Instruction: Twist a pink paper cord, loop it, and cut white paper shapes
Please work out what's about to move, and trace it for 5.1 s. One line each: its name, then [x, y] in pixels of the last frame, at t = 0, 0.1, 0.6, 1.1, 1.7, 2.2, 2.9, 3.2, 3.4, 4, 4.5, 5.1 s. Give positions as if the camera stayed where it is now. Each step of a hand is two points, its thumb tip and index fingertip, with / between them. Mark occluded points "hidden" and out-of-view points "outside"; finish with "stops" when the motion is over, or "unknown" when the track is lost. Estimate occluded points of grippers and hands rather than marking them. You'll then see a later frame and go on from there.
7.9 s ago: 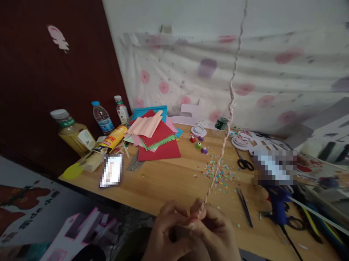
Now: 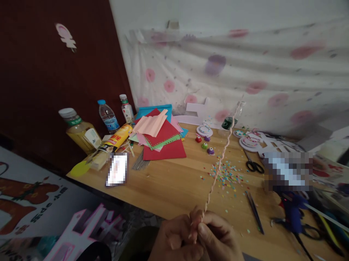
twisted pink paper cord: [221, 161] [220, 155] [231, 150] [234, 144] [235, 138] [250, 138] [209, 133] [202, 133] [242, 134] [221, 136] [237, 137] [217, 145]
left hand: [200, 252]/[190, 249] [197, 248]/[187, 250] [198, 242]/[193, 256] [195, 235]/[199, 246] [203, 243]/[203, 252] [201, 232]/[204, 237] [203, 237]/[206, 241] [208, 238]/[212, 237] [169, 203]/[174, 203] [128, 170]/[116, 159] [203, 241]/[201, 251] [201, 243]/[198, 249]
right hand: [199, 225]/[194, 229] [197, 227]/[193, 228] [197, 229]/[201, 228] [195, 229]/[197, 226] [205, 227]/[210, 227] [198, 227]/[207, 226] [200, 224]/[207, 219] [201, 227]/[214, 225] [203, 230]/[215, 225] [204, 225]/[214, 225] [200, 231]/[208, 225] [205, 235]/[201, 215]

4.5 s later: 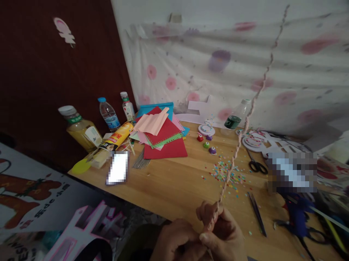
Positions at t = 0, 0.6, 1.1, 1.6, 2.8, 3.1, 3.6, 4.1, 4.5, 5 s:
twisted pink paper cord: [242, 138] [220, 145] [216, 136] [239, 134] [220, 170] [237, 148] [226, 155] [216, 158] [233, 153] [218, 149]
left hand: [204, 244]/[202, 254] [202, 246]/[198, 252] [196, 249]/[185, 253] [201, 232]/[203, 241] [122, 188]/[116, 179] [124, 187]/[116, 180] unknown
right hand: [201, 235]/[210, 228] [206, 239]/[203, 218] [201, 238]/[202, 220] [204, 243]/[201, 224] [217, 237]/[214, 227] [216, 237]/[214, 227] [199, 232]/[204, 229] [211, 235]/[206, 225] [209, 235]/[205, 225] [198, 242]/[201, 231]

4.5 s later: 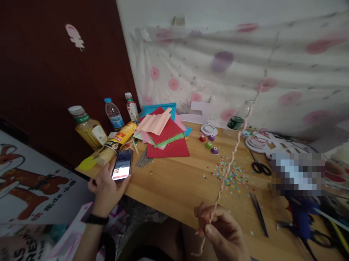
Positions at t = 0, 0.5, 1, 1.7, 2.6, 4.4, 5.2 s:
twisted pink paper cord: [233, 152] [219, 149] [236, 147] [241, 141] [224, 167] [238, 160] [225, 163]
left hand: [127, 174]/[109, 162] [175, 223]/[182, 224] unknown
right hand: [209, 229]/[205, 220] [198, 236]/[201, 226] [197, 232]/[206, 223] [199, 220]/[195, 213] [199, 226]/[202, 229] [203, 225]/[205, 232] [204, 224]/[204, 233]

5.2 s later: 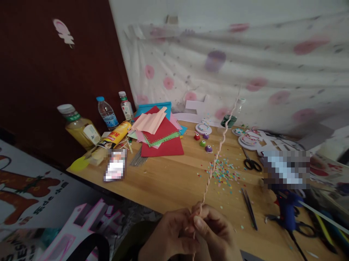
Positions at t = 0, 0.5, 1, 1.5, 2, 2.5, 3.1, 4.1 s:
twisted pink paper cord: [216, 159] [205, 145] [223, 166] [223, 168] [229, 172] [237, 168] [196, 176] [189, 170]
left hand: [202, 250]/[188, 240] outside/[188, 249] unknown
right hand: [194, 219]/[193, 228] [203, 214]/[196, 208] [207, 220]/[203, 221] [200, 221]/[200, 224] [206, 213]/[205, 218] [209, 210]/[207, 218] [195, 181]/[191, 186] [182, 169]/[186, 175]

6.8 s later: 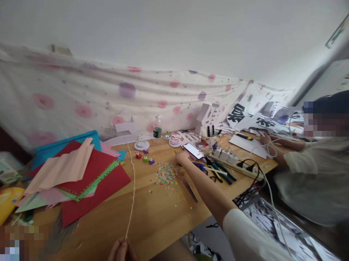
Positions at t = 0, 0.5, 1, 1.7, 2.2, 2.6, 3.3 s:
twisted pink paper cord: hidden [134, 190] [119, 200] [120, 204] [120, 205] [123, 204] [126, 199]
black-handled scissors: hidden [170, 163] [160, 260] [147, 256] [142, 257] [145, 248] [146, 254]
right hand: [173, 158]/[175, 155] [167, 168]/[166, 164] outside/[157, 249] outside/[149, 247] outside/[142, 246] outside/[144, 241] outside/[144, 246]

